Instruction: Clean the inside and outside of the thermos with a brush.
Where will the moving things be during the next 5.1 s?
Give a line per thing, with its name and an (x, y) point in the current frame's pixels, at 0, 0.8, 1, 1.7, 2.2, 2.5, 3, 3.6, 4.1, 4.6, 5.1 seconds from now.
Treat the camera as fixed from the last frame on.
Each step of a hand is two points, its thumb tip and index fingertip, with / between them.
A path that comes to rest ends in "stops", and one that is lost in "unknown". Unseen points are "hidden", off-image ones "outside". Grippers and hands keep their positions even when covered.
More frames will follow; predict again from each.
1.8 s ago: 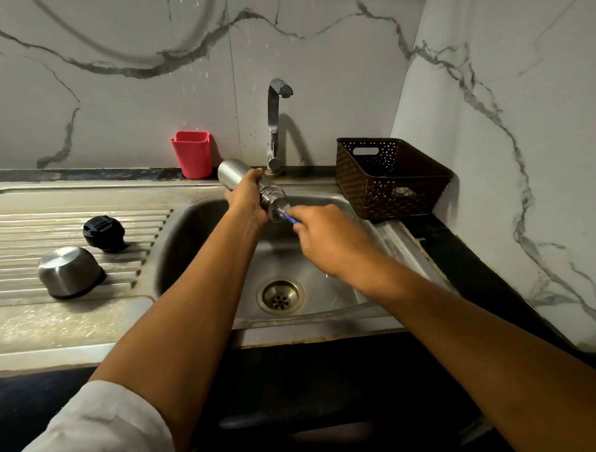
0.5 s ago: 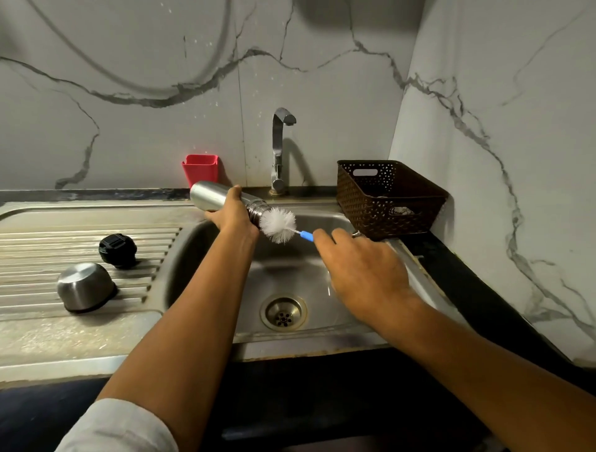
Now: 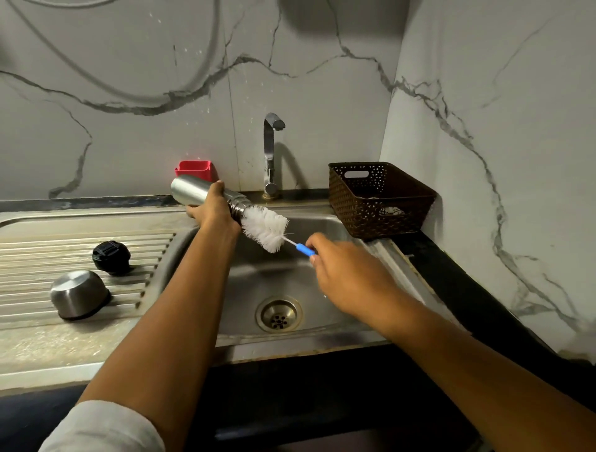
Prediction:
stainless steel thermos: (210, 197) (194, 182) (196, 182) (201, 189) (229, 207) (230, 215) (236, 223) (244, 224) (244, 229) (233, 232) (243, 231)
blue and white bottle brush: (266, 229) (271, 220) (276, 222) (306, 203) (255, 194) (253, 199) (253, 206) (261, 204) (260, 209) (261, 226) (254, 205)
left hand: (226, 183)/(200, 203) (211, 167)/(188, 188) (213, 168)/(190, 188) (207, 172)/(195, 189) (229, 187)/(238, 196) (226, 198)/(239, 209) (226, 205)/(243, 218) (237, 202)/(255, 217) (235, 205)/(255, 219) (221, 206)/(245, 220) (232, 220)/(251, 220)
right hand: (313, 251)/(311, 249) (321, 243)/(316, 241) (328, 245)/(323, 245) (353, 232)/(343, 228) (286, 232)/(272, 209) (285, 231)/(273, 210) (288, 234)/(273, 214) (292, 235)/(280, 212) (289, 240)/(275, 217) (293, 260)/(276, 235) (283, 242)/(275, 213)

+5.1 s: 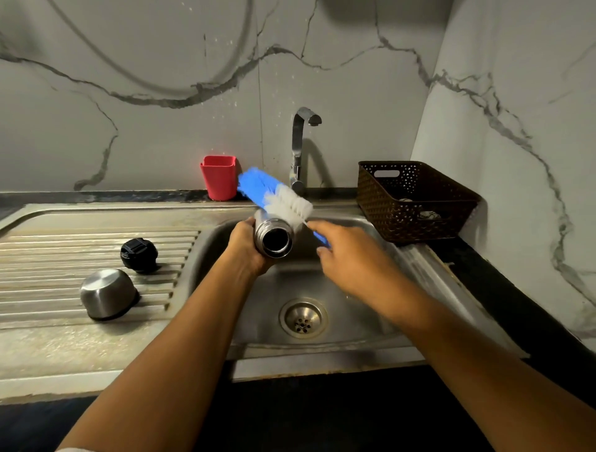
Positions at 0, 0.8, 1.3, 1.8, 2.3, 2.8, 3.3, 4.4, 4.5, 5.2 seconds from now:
stainless steel thermos: (272, 231) (296, 233) (277, 223) (252, 214) (262, 222) (277, 230) (284, 238) (272, 227) (279, 229) (268, 248)
blue and white bottle brush: (289, 206) (304, 184) (292, 189) (285, 212) (287, 208) (300, 193) (316, 195) (314, 197) (314, 196) (315, 190)
left hand: (261, 220)/(280, 220) (302, 231)/(295, 218) (277, 192)/(277, 202) (248, 193)/(259, 202) (250, 200)/(265, 209) (288, 207)/(284, 220) (292, 259)/(280, 221) (270, 237)/(276, 200) (274, 246)/(282, 207) (289, 246)/(279, 243)
right hand: (319, 246)/(310, 214) (316, 213)/(308, 202) (320, 229)/(309, 203) (320, 257)/(304, 230) (318, 250)/(305, 223) (330, 231)/(317, 207) (359, 217)/(334, 204) (355, 205)/(335, 200) (352, 211)/(334, 204) (358, 213)/(337, 199)

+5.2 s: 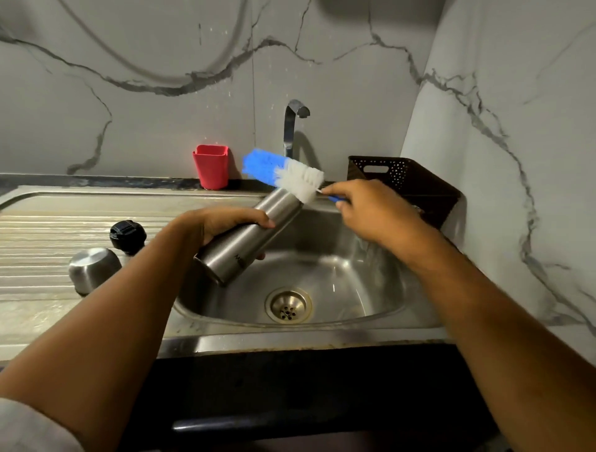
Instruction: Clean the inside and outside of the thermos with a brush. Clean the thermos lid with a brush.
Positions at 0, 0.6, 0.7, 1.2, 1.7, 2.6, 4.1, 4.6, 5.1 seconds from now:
stainless steel thermos: (253, 234) (255, 225) (254, 226) (242, 232) (259, 241) (183, 154) (131, 170) stops
blue and white bottle brush: (300, 179) (307, 159) (315, 163) (317, 163) (289, 177) (266, 160) (245, 185) (269, 188) (311, 206)
black thermos stopper lid: (128, 236) (128, 236) (128, 236) (128, 236) (128, 236) (128, 236) (121, 239) (195, 202) (264, 223)
left hand: (272, 232)/(265, 231) (262, 202)/(271, 221) (274, 208)/(270, 225) (264, 214)/(258, 229) (279, 225)/(275, 221) (203, 149)/(177, 129) (153, 232)/(122, 228) (208, 205)/(201, 192) (274, 223)/(266, 219)
right hand: (339, 202)/(320, 188) (348, 185)/(333, 166) (360, 185)/(341, 169) (366, 184)/(344, 173) (335, 196)/(315, 184) (300, 195)/(290, 175) (286, 219)/(275, 197) (308, 223)/(295, 203) (354, 219)/(332, 212)

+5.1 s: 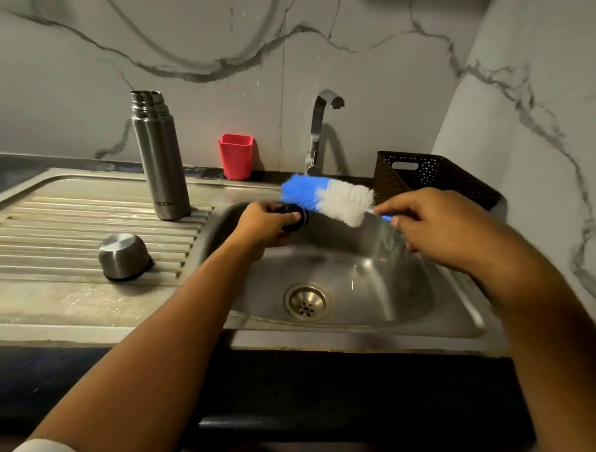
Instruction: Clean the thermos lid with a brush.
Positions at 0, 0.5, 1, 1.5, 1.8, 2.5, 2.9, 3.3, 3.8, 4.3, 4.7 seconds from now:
blue and white bottle brush: (345, 201) (312, 213) (319, 213) (311, 211) (320, 204) (319, 202) (306, 210) (312, 199) (318, 193) (309, 210) (306, 205)
black thermos stopper lid: (292, 217) (299, 232) (293, 234) (282, 231) (282, 226) (282, 232) (286, 231) (281, 228) (277, 227) (293, 229) (281, 212)
left hand: (300, 217)/(291, 213) (305, 229)/(298, 227) (298, 230)/(288, 232) (285, 223)/(284, 221) (291, 231)/(280, 223) (290, 230)/(280, 231) (292, 223)/(282, 217) (288, 234)/(279, 221) (287, 224)/(277, 225) (300, 229)/(291, 225) (288, 211)/(283, 210)
right hand: (390, 217)/(366, 209) (346, 226)/(330, 218) (351, 228)/(334, 218) (345, 226)/(330, 216) (361, 213)/(340, 209) (356, 217)/(339, 208) (340, 225)/(324, 212) (348, 212)/(331, 202) (359, 210)/(340, 202) (340, 228)/(323, 218) (338, 224)/(323, 210)

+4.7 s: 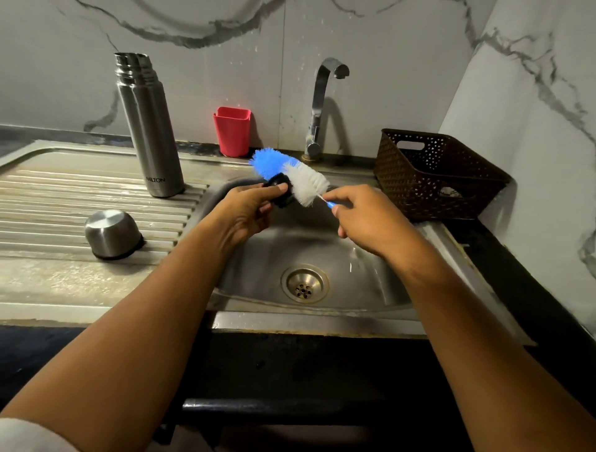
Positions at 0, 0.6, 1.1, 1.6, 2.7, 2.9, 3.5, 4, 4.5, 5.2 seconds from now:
blue and white bottle brush: (305, 184) (321, 185) (313, 183) (310, 187) (302, 171) (294, 180) (300, 187) (306, 191) (320, 186) (309, 208)
black thermos stopper lid: (278, 190) (291, 204) (283, 204) (293, 206) (292, 197) (268, 198) (281, 204) (266, 198) (294, 193) (288, 190)
left hand: (286, 190)/(281, 189) (300, 210)/(291, 204) (295, 214)/(276, 203) (304, 204)/(293, 203) (294, 184)/(290, 198) (273, 186)/(272, 192) (286, 203)/(280, 197) (279, 197)/(268, 192) (293, 195)/(288, 193) (290, 196)/(278, 188)
right hand: (339, 204)/(323, 189) (356, 203)/(338, 192) (360, 197)/(339, 187) (340, 209)/(325, 197) (337, 199)/(327, 188) (340, 209)/(327, 196) (339, 209)/(329, 202) (355, 213)/(343, 203) (346, 207)/(346, 211) (341, 224)/(339, 226)

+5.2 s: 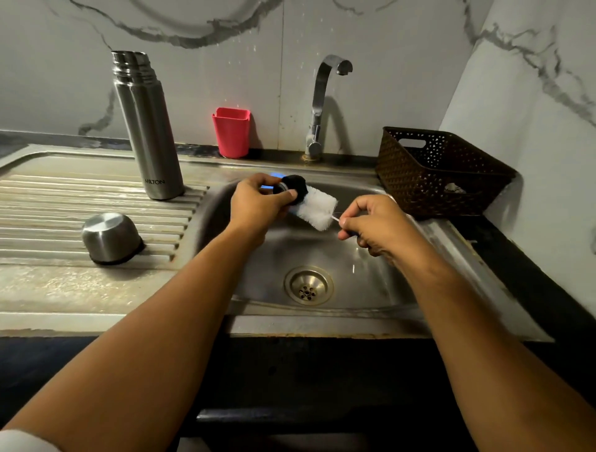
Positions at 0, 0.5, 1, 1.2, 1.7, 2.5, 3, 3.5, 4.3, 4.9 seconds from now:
blue and white bottle brush: (315, 207) (311, 198) (319, 193) (322, 210) (323, 208) (319, 197) (318, 187) (297, 191) (296, 196) (303, 188)
black thermos stopper lid: (292, 189) (273, 203) (300, 209) (286, 195) (289, 201) (297, 211) (248, 187) (175, 211) (160, 203) hidden
steel thermos cup lid: (111, 237) (111, 237) (111, 237) (111, 237) (111, 237) (111, 237) (111, 237) (111, 237) (115, 245) (223, 190)
left hand: (294, 196)/(281, 187) (286, 205)/(275, 197) (301, 213)/(294, 209) (284, 196)/(280, 193) (289, 203)/(282, 198) (297, 215)/(290, 207) (249, 183)/(240, 174) (184, 200)/(166, 196) (159, 223)/(121, 214) (245, 190)/(222, 174)
right hand: (347, 223)/(346, 224) (343, 215)/(344, 215) (347, 213)/(346, 215) (357, 224)/(355, 227) (351, 226)/(349, 227) (351, 213)/(347, 215) (345, 210)/(345, 213) (324, 216)/(325, 216) (324, 218)/(324, 219) (331, 214)/(331, 213)

